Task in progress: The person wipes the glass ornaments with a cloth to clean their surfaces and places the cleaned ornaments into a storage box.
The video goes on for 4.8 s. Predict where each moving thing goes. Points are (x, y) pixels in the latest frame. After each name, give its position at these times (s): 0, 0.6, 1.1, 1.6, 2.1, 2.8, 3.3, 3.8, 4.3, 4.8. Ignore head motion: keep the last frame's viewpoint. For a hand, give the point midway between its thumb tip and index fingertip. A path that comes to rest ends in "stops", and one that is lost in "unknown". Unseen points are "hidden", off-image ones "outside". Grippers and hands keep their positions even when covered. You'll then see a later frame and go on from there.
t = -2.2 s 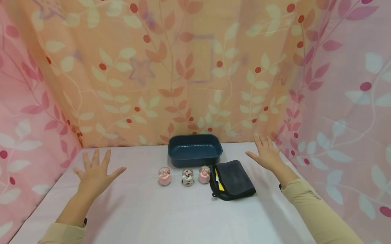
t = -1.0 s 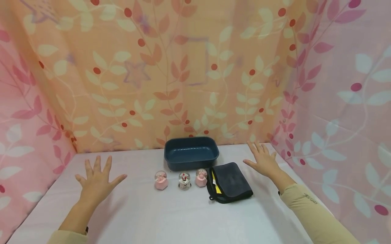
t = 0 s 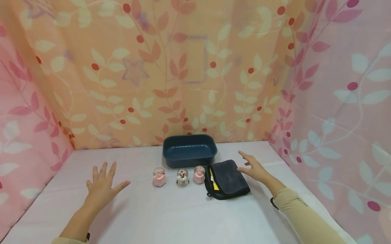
dark grey cleaning cloth: (227, 180) (227, 181) (227, 181) (232, 176) (238, 169) (240, 165) (238, 161) (230, 156) (218, 152) (198, 157)
snow globe with pink base: (159, 178) (159, 178) (159, 178) (159, 178) (159, 178) (159, 177) (157, 177) (158, 171) (169, 166) (176, 165)
left hand: (120, 173) (124, 177) (133, 180) (144, 185) (151, 181) (157, 179) (158, 180) (159, 172) (172, 168) (176, 164)
right hand: (238, 162) (234, 173) (233, 171) (240, 166) (246, 159) (250, 158) (249, 155) (240, 152) (228, 149) (207, 152)

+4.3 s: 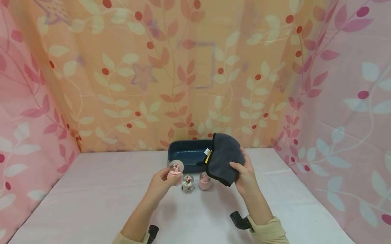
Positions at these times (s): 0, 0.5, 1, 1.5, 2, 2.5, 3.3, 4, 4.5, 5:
dark grey cleaning cloth: (225, 158) (205, 163) (187, 162) (191, 164) (190, 169) (202, 168) (189, 163) (191, 165) (197, 165) (205, 165)
snow globe with pink base: (175, 171) (183, 171) (186, 177) (189, 183) (191, 184) (191, 179) (190, 182) (189, 185) (194, 182) (193, 178)
left hand: (178, 173) (182, 170) (182, 177) (185, 183) (187, 185) (186, 173) (187, 175) (188, 178) (192, 178) (190, 175)
right hand: (235, 155) (214, 158) (188, 171) (195, 163) (201, 165) (212, 168) (184, 175) (195, 159) (208, 161) (215, 162)

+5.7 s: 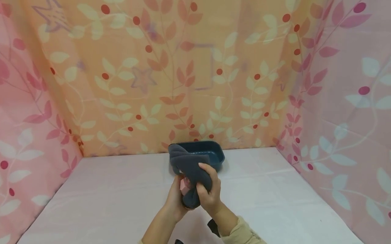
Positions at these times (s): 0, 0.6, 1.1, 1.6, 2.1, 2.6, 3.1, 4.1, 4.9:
dark grey cleaning cloth: (192, 170) (192, 168) (202, 166) (194, 171) (191, 173) (188, 167) (197, 172) (193, 162) (193, 173)
snow globe with pink base: (186, 184) (188, 182) (181, 176) (181, 175) (177, 181) (181, 178) (176, 171) (182, 170) (180, 167)
left hand: (189, 177) (182, 179) (174, 171) (176, 170) (178, 175) (179, 173) (170, 168) (175, 165) (174, 166)
right hand: (197, 174) (201, 166) (213, 163) (196, 172) (186, 185) (190, 165) (205, 161) (199, 157) (200, 162)

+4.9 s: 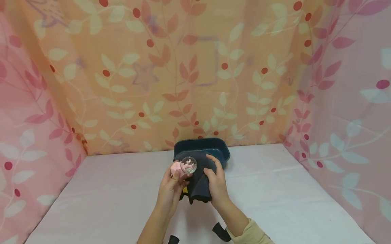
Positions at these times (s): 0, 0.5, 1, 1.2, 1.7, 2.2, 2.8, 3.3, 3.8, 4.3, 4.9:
dark grey cleaning cloth: (197, 174) (195, 174) (199, 168) (196, 168) (185, 170) (195, 173) (197, 173) (186, 168) (190, 168) (203, 171) (188, 171)
snow globe with pink base: (185, 167) (179, 168) (179, 178) (182, 179) (180, 185) (179, 182) (179, 181) (179, 184) (184, 183) stops
left hand: (178, 165) (174, 166) (177, 168) (181, 169) (178, 177) (179, 177) (176, 173) (178, 181) (185, 178) (183, 176) (179, 178)
right hand: (204, 162) (200, 166) (206, 161) (199, 165) (182, 174) (198, 162) (203, 162) (185, 179) (193, 168) (211, 160) (185, 176)

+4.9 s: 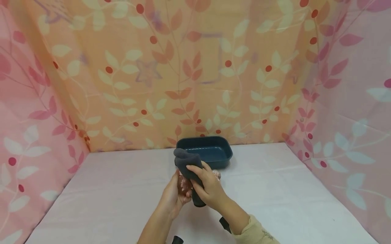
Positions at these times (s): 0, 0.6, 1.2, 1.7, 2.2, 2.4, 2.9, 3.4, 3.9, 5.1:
dark grey cleaning cloth: (191, 169) (201, 172) (198, 170) (200, 169) (206, 168) (200, 170) (202, 173) stops
left hand: (182, 176) (191, 179) (186, 174) (191, 179) (185, 172) (185, 173) (190, 179) (187, 175) (189, 176) (192, 182)
right hand: (188, 174) (202, 161) (199, 171) (199, 168) (211, 160) (203, 168) (205, 167) (211, 165) (202, 170) (205, 170)

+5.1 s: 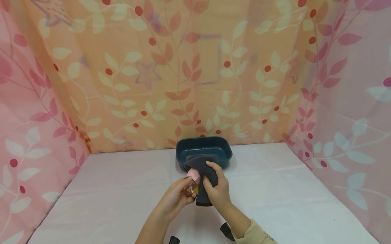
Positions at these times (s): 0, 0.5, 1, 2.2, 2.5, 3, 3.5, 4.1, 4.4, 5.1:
dark grey cleaning cloth: (203, 174) (200, 175) (202, 179) (202, 175) (203, 176) (205, 177) (224, 171) (232, 176) (231, 176) (235, 177)
snow globe with pink base: (192, 182) (189, 183) (192, 185) (187, 174) (186, 173) (178, 173) (177, 160) (185, 154) (186, 154) hidden
left hand: (192, 182) (188, 183) (189, 183) (186, 171) (184, 168) (177, 169) (176, 157) (185, 152) (186, 153) unknown
right hand: (204, 171) (202, 165) (202, 169) (205, 163) (204, 163) (209, 162) (231, 157) (239, 160) stops

